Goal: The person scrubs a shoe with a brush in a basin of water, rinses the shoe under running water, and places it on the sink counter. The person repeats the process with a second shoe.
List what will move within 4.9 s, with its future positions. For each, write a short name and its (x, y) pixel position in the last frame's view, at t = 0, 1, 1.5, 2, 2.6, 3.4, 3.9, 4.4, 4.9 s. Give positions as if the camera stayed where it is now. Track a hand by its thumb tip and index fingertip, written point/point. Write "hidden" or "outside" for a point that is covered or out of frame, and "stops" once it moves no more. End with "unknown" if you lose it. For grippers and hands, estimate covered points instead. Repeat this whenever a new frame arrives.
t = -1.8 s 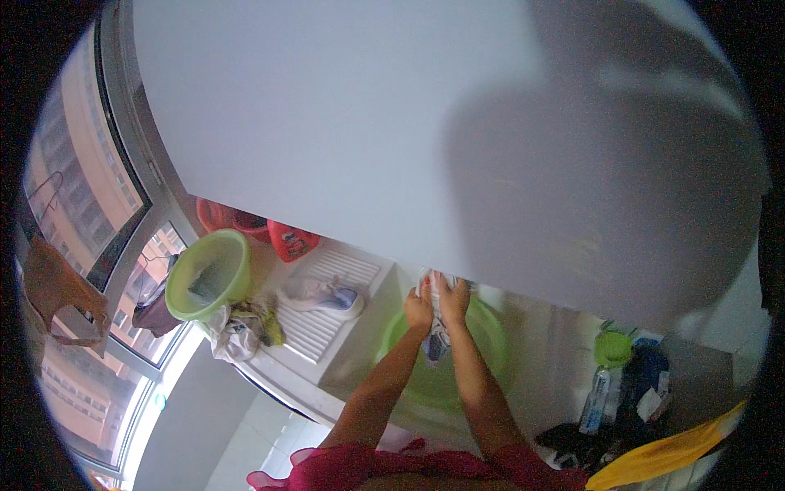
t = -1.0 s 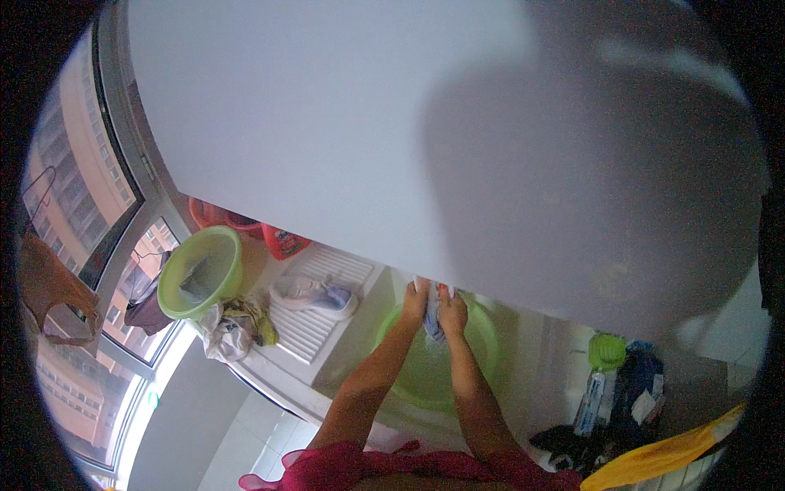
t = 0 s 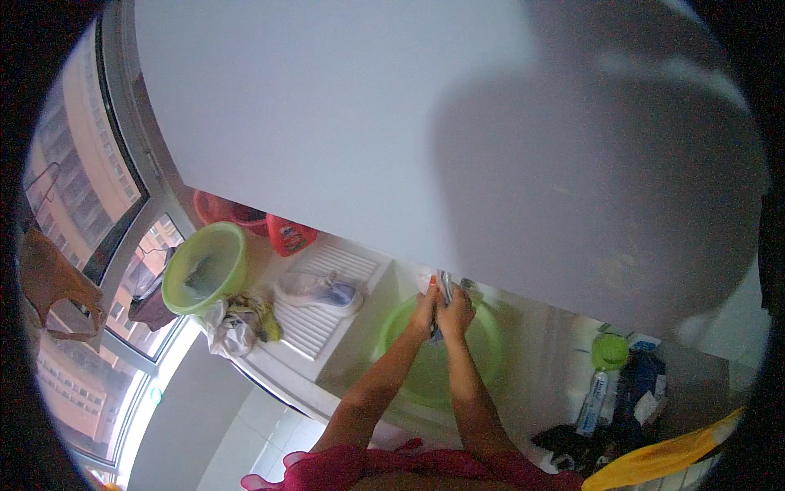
white and lavender sneaker: (442, 300) (450, 294) (435, 292) (438, 297) (434, 295) (445, 300) (429, 276) (441, 282) (437, 282)
left hand: (434, 283)/(437, 288) (439, 273)/(446, 275) (436, 295)/(438, 290) (436, 291)/(435, 283) (433, 291)/(431, 282) (444, 270)/(442, 269) (425, 281)/(424, 275) (414, 260)/(414, 261) (391, 260)/(416, 247)
right hand: (439, 293)/(453, 287) (451, 297)/(465, 281) (446, 300)/(445, 293) (459, 293)/(455, 294) (454, 291)/(452, 289) (455, 296)/(459, 283) (432, 279)/(439, 265) (438, 285)/(440, 272) (467, 280)/(478, 279)

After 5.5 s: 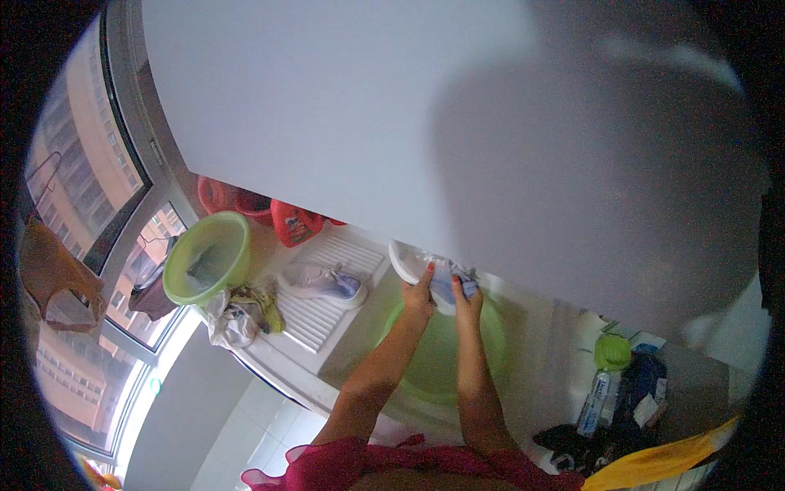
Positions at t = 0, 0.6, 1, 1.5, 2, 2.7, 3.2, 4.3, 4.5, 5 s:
white and lavender sneaker: (433, 275) (439, 288) (435, 287) (445, 291) (445, 298) (443, 297) (435, 302) (473, 329) (480, 323) (484, 316)
left hand: (431, 267)/(423, 260) (435, 286)/(431, 277) (433, 287)/(434, 281) (451, 290)/(441, 280) (449, 301)/(441, 286) (397, 245)/(386, 235) (390, 227)/(391, 222) (468, 352)/(452, 351) (473, 355)/(457, 350) (459, 333)/(459, 326)
right hand: (463, 279)/(463, 278) (471, 288)/(459, 294) (451, 294)/(456, 297) (456, 288)/(454, 289) (450, 268)/(456, 265) (449, 268)/(453, 267) (445, 271)/(451, 265) (488, 306)/(497, 308) (498, 302)/(503, 301) (516, 298)/(514, 290)

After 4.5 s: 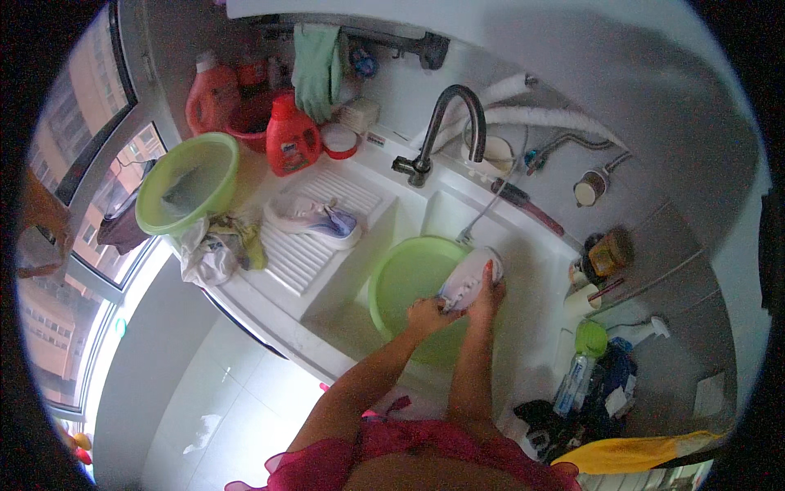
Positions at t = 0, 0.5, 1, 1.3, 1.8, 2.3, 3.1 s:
white and lavender sneaker: (467, 282) (476, 276) (460, 258) (461, 260) (441, 262) (440, 259) (426, 270)
left hand: (456, 314)/(438, 307) (447, 290)/(446, 282) (433, 282)/(430, 277) (436, 287)/(436, 284) (423, 268)/(424, 272) (414, 264)/(424, 276) (419, 265)/(417, 263)
right hand: (492, 263)/(493, 263) (514, 263)/(509, 254) (466, 263)/(459, 260) (466, 259)/(462, 263) (460, 265)/(446, 263) (454, 261)/(448, 264) (433, 268)/(440, 270)

